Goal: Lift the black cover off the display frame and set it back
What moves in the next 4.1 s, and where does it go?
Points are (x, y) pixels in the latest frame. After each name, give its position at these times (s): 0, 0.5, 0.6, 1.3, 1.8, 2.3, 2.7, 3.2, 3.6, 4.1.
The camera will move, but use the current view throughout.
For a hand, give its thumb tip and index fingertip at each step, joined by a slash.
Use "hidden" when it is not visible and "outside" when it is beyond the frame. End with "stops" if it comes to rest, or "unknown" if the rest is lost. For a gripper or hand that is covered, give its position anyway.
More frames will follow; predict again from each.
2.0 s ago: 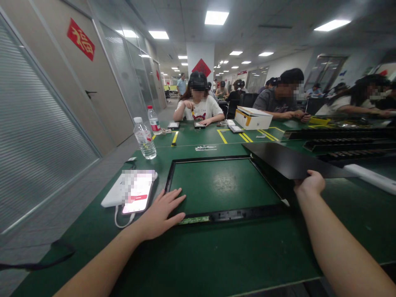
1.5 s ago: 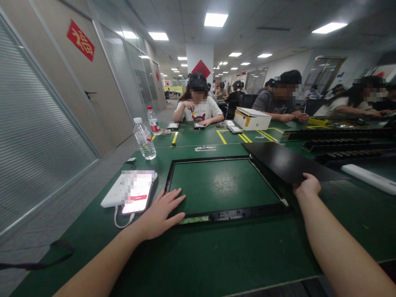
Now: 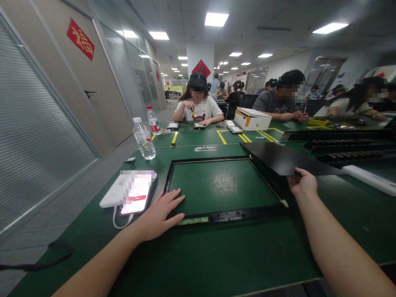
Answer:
black cover panel: (286, 159) (265, 156) (256, 158) (220, 171) (209, 173) (210, 175) (212, 176) (214, 178) stops
left hand: (183, 216)/(187, 197) (178, 200)/(181, 188) (173, 193)/(175, 183) (154, 184)/(159, 172) (152, 184)/(155, 170) (160, 188)/(159, 175) (163, 192)/(159, 179) (169, 194)/(165, 182) (171, 195)/(169, 183) (170, 197)/(168, 185)
right hand: (293, 170)/(299, 168) (291, 165)/(291, 161) (293, 165)/(291, 158) (271, 169)/(268, 168) (265, 173)/(260, 171) (268, 171)/(265, 169) (268, 171)/(267, 168) (269, 171)/(268, 167) (268, 172)/(268, 168) (266, 173)/(265, 170)

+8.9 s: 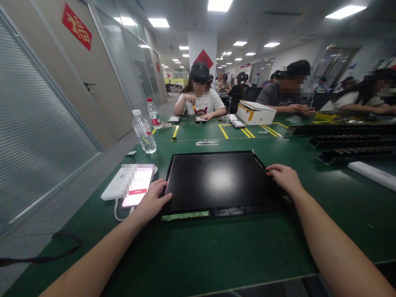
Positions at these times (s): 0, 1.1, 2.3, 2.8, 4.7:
left hand: (173, 194)/(170, 185) (174, 195)/(171, 185) (173, 210)/(182, 192) (171, 209)/(184, 200) unknown

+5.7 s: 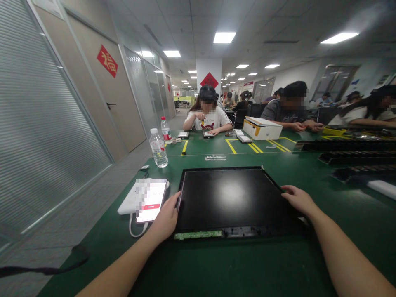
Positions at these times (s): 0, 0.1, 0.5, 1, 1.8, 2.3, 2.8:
black cover panel: (227, 197) (227, 197) (227, 195) (227, 194) (228, 194) (228, 193) (228, 189)
left hand: (178, 207)/(183, 191) (179, 207)/(183, 190) (179, 199)/(176, 186) (181, 200)/(176, 189) (181, 200)/(185, 194) (191, 207)/(189, 195) (189, 205)/(187, 186)

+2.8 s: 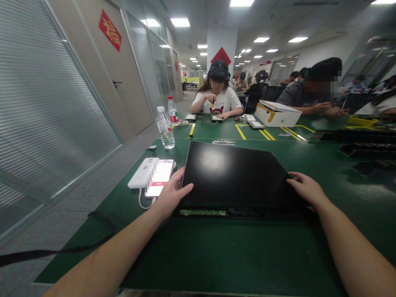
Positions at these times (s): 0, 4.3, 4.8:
black cover panel: (235, 173) (323, 166) (321, 166)
left hand: (195, 184)/(193, 166) (198, 200)/(205, 194) (198, 200)/(205, 193)
right hand: (287, 178)/(286, 175) (341, 183)/(347, 182) (338, 184)/(342, 182)

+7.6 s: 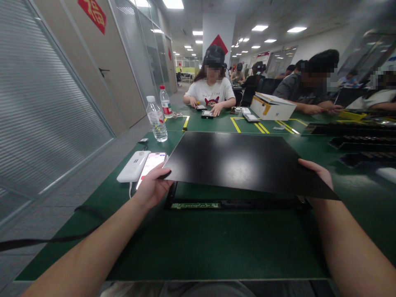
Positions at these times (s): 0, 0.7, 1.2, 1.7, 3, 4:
black cover panel: (238, 161) (221, 160) (222, 161) (223, 164) (228, 167) (228, 169)
left hand: (172, 170)/(176, 159) (168, 167)/(171, 155) (174, 173)/(173, 163) (177, 175)/(175, 165) (184, 181)/(181, 171) (183, 184)/(182, 173)
right hand: (296, 164)/(290, 158) (286, 165)/(282, 162) (287, 164)/(283, 163) (287, 166)/(284, 166) (286, 167)/(285, 169) (286, 169)/(284, 171)

